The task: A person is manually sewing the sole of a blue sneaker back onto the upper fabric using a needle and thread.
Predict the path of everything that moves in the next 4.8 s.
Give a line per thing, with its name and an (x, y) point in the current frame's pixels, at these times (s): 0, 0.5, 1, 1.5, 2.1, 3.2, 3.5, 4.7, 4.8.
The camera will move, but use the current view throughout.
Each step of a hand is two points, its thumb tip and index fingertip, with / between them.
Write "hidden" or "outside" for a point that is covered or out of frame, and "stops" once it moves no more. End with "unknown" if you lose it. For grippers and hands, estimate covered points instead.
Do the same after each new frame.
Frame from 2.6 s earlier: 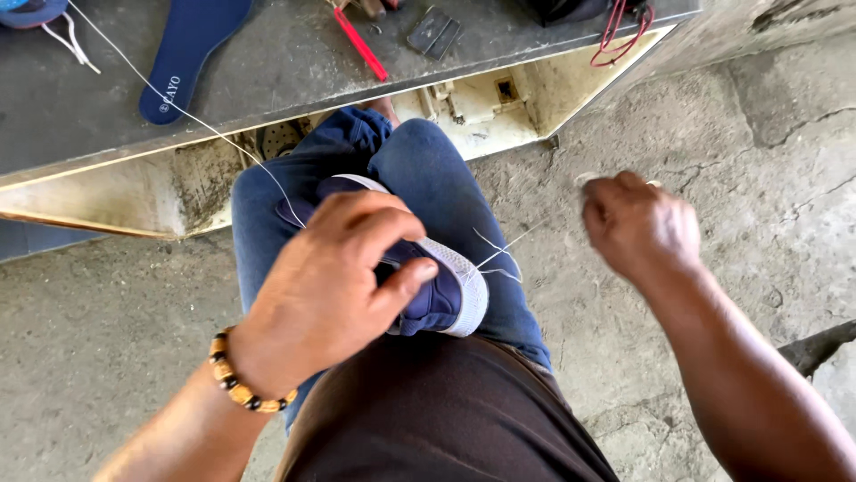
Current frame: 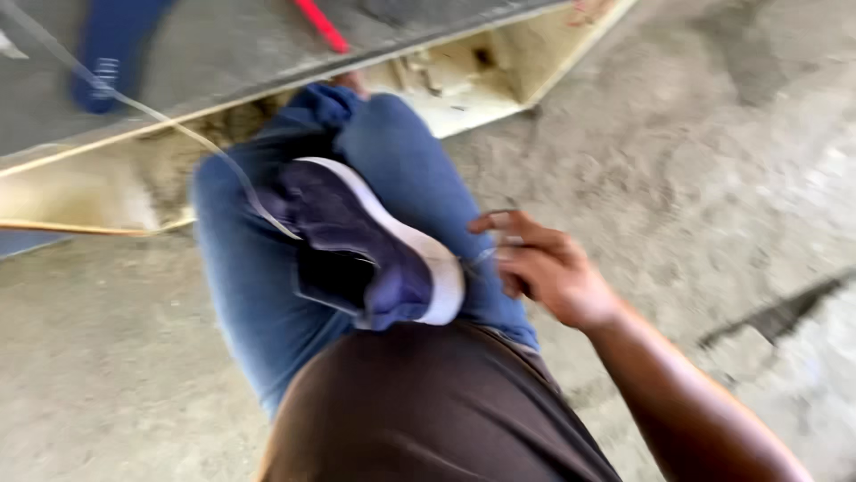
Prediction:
navy sneaker with white sole: (368, 241) (357, 263) (347, 262) (352, 256) (345, 263) (356, 252) (356, 253) (345, 222) (347, 220)
stitching awl with dark handle: hidden (469, 269) (487, 278) (578, 258) hidden (470, 302) (472, 302) (479, 218) (464, 222)
long white sewing thread: (241, 177) (221, 204) (209, 221) (204, 225) (217, 205) (235, 220) (239, 221) (222, 181) (204, 175)
left hand: (106, 447)/(67, 466) (368, 324)/(358, 321) (315, 343)/(328, 332) (341, 321)/(350, 317) (298, 283)/(254, 309) (400, 323)/(387, 332) (402, 323)/(390, 332) (294, 277)/(292, 246) (291, 270)/(291, 253)
right hand: (480, 264)/(471, 260) (472, 289)/(441, 247) (465, 287)/(448, 254) (560, 291)/(563, 321) (428, 309)/(475, 310) (496, 323)/(466, 297) (499, 323)/(466, 297) (467, 231)/(459, 224) (461, 228)/(452, 219)

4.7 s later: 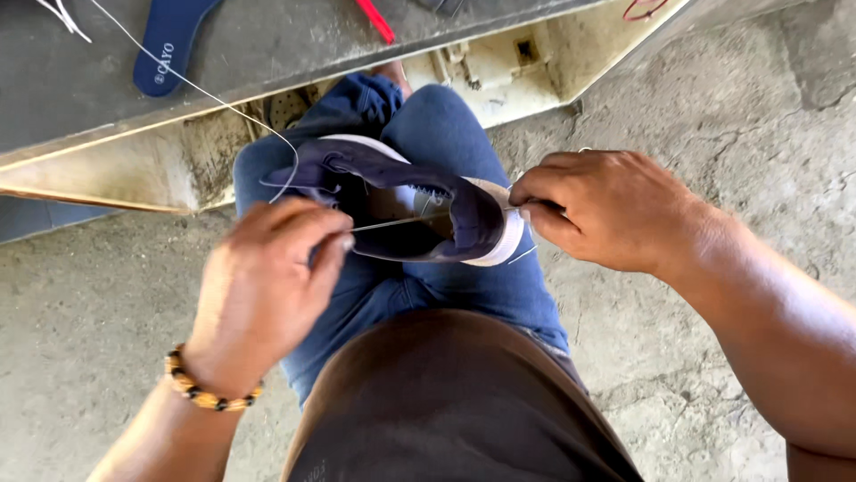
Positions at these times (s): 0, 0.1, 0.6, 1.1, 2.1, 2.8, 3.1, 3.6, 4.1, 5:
navy sneaker with white sole: (399, 197) (402, 195) (405, 180) (398, 183) (405, 191) (407, 193) (406, 192) (414, 186) (395, 166) (367, 166)
stitching awl with dark handle: (535, 205) (519, 207) (517, 214) (547, 204) (555, 207) (562, 201) (548, 200) (595, 242) (728, 213) hidden
long white sewing thread: (288, 145) (273, 136) (282, 140) (282, 152) (292, 126) (300, 127) (301, 127) (298, 124) (305, 127) (328, 49)
left hand: (348, 246)/(348, 215) (346, 238)/(349, 222) (421, 214)/(445, 195) (430, 225)/(444, 207) (334, 214)/(340, 192) (348, 215)/(353, 192) (349, 215)/(355, 194) (424, 244)/(414, 205) (514, 263)/(512, 208) (721, 151)/(760, 152)
right hand: (522, 217)/(512, 209) (517, 213)/(506, 204) (504, 228)/(518, 215) (505, 229)/(570, 207) (556, 216)/(547, 209) (544, 210)/(528, 203) (574, 204)/(548, 193) (580, 230)/(555, 224) (695, 260)/(654, 241) (559, 203)/(562, 201)

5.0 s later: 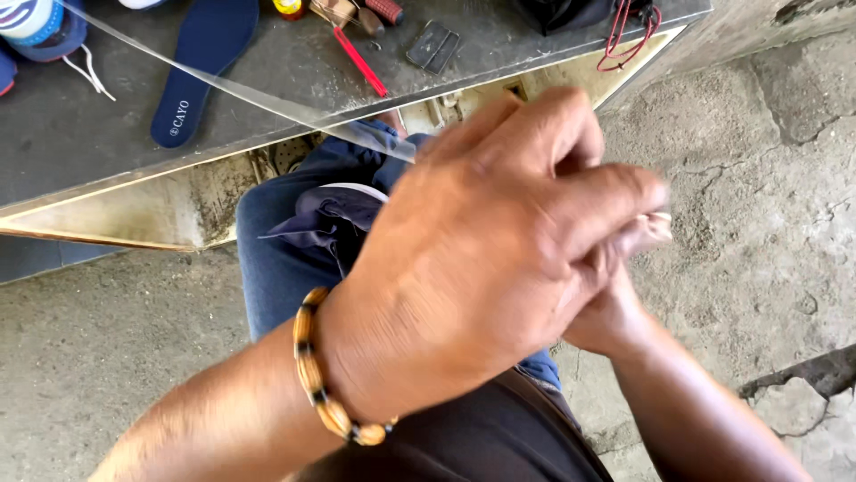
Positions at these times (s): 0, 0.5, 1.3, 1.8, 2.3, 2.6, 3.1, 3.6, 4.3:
navy sneaker with white sole: (337, 221) (337, 221) (383, 230) (398, 219) (396, 209) (392, 213) (430, 229) (419, 226) (397, 232)
stitching awl with dark handle: hidden hidden (559, 238) (524, 241) (621, 231) (543, 229) (524, 231) (530, 239) (527, 241)
long white sewing thread: (314, 120) (259, 140) (294, 158) (304, 157) (302, 150) (302, 155) (302, 153) (317, 151) (296, 185)
left hand: (623, 210)/(657, 210) (468, 183)/(435, 144) (377, 276)/(390, 260) (434, 272)/(456, 265) (432, 208)/(439, 227) (436, 206)/(442, 231) (391, 228)/(433, 173) (387, 215)/(388, 211) (362, 253)/(330, 265)
right hand: (528, 245)/(531, 243) (604, 238)/(582, 213) (556, 250)/(542, 213) (512, 259)/(491, 237) (616, 226)/(592, 257) (502, 247)/(522, 205) (483, 238)/(503, 247) (490, 239)/(512, 253) (474, 254)/(506, 256)

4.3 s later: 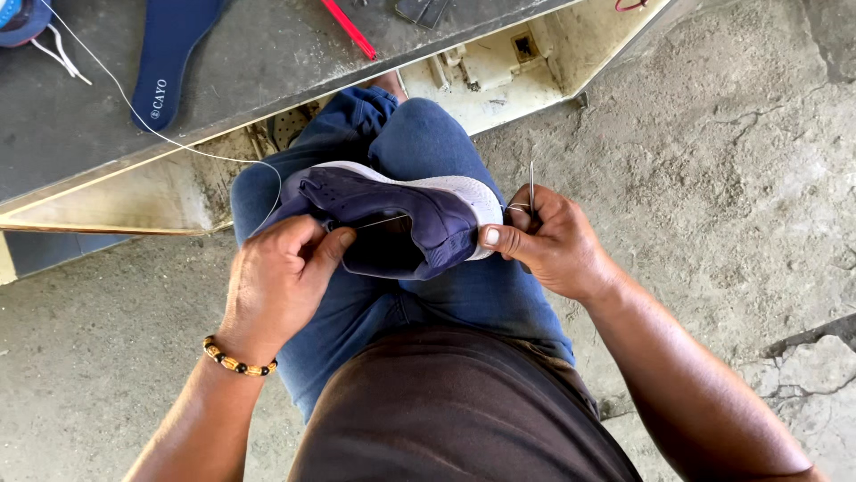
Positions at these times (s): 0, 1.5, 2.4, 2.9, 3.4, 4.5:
navy sneaker with white sole: (388, 214) (394, 234) (383, 237) (383, 233) (383, 228) (388, 217)
stitching awl with dark handle: (532, 214) (557, 291) (484, 275) (536, 241) (538, 245) (553, 238)
long white sewing thread: (274, 170) (279, 175) (272, 177) (241, 174) (253, 177) (238, 191)
left hand: (352, 239)/(321, 254) (446, 296)/(452, 290) (444, 306)/(415, 315) (352, 259)/(357, 244) (372, 265)/(373, 254) (426, 256)/(445, 237)
right hand: (476, 231)/(510, 230) (543, 308)/(524, 267) (507, 288)/(476, 271) (531, 246)/(503, 244) (522, 255)/(501, 244) (509, 267)/(553, 239)

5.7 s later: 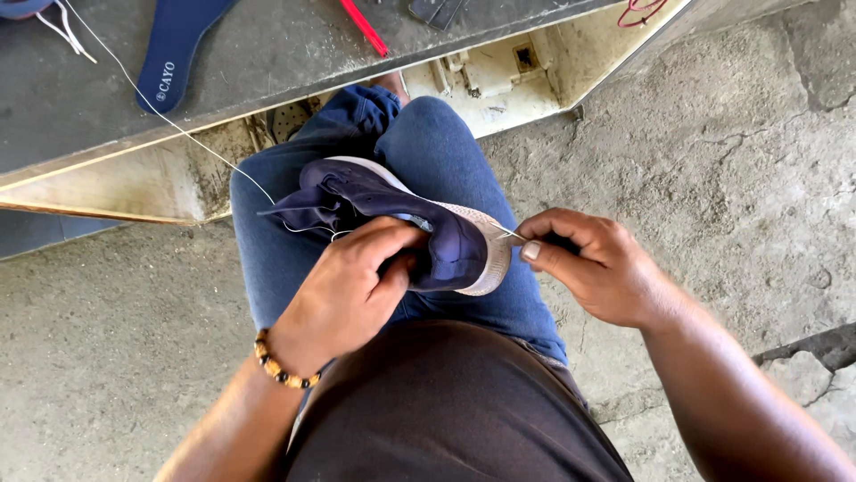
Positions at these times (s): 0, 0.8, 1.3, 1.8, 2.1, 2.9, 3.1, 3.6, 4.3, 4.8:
navy sneaker with white sole: (399, 217) (405, 204) (399, 203) (392, 200) (395, 204) (403, 235) stops
stitching awl with dark handle: (542, 242) (547, 233) (559, 233) (540, 264) (547, 272) (250, 446) hidden hidden hidden hidden
long white sewing thread: (257, 185) (263, 181) (260, 183) (249, 181) (254, 186) (39, 43) stops
left hand: (402, 257)/(421, 240) (427, 230)/(431, 220) (413, 236)/(420, 232) (406, 244)/(417, 234) (414, 249)/(429, 212) (396, 174)/(446, 91) (387, 144)/(438, 51) (398, 139)/(444, 47) (460, 173)/(504, 77) (488, 164)/(526, 74)
right hand: (524, 251)/(514, 245) (559, 236)/(544, 230) (564, 245)/(551, 234) (533, 271)/(522, 274) (536, 277)/(524, 269) (294, 432)/(252, 404) outside/(230, 480) outside/(199, 466) (225, 481)/(202, 478) (234, 477)/(203, 469)

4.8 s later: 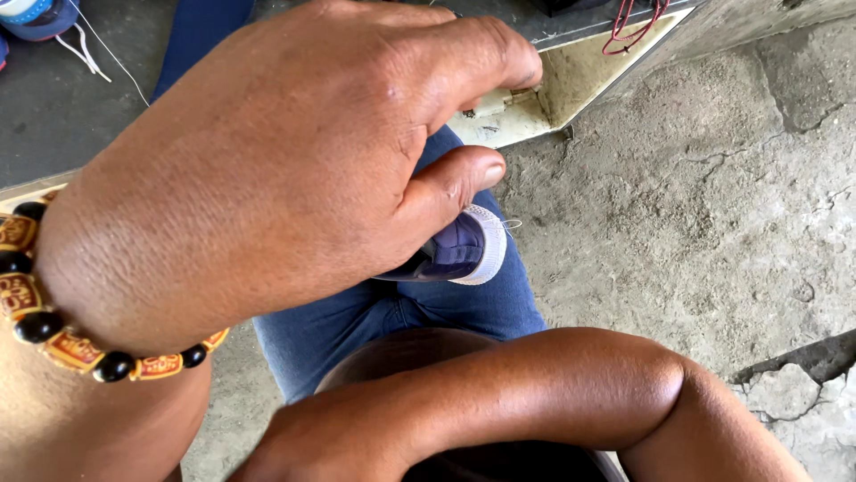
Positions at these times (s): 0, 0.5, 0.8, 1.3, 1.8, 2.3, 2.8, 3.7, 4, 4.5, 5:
navy sneaker with white sole: (457, 248) (457, 248) (457, 248) (457, 248) (457, 248) (394, 214) (413, 209) (414, 212) (409, 212) stops
stitching awl with dark handle: hidden hidden hidden hidden (378, 412) (519, 231) (547, 266) (544, 256) (519, 233) (539, 247) (528, 241)
long white sewing thread: (131, 80) (131, 80) (131, 80) (131, 80) (131, 80) (258, 177) (306, 179) (304, 184) (299, 182) stops
left hand: (486, 177)/(518, 102) (486, 202)/(507, 160) (497, 229)/(513, 191) (504, 238)/(499, 212) (422, 220)/(429, 183) (462, 272)/(444, 240) (463, 284)/(474, 255) (460, 288)/(453, 258) (458, 294)/(447, 265) stops
right hand: (241, 478)/(209, 471) outside (253, 479)/(220, 477) outside (381, 448)/(343, 420) (496, 238)/(492, 209) (538, 278)/(518, 247) (535, 261)/(525, 240) (540, 237)/(516, 227) (540, 249)/(518, 239) (537, 248)/(520, 236)

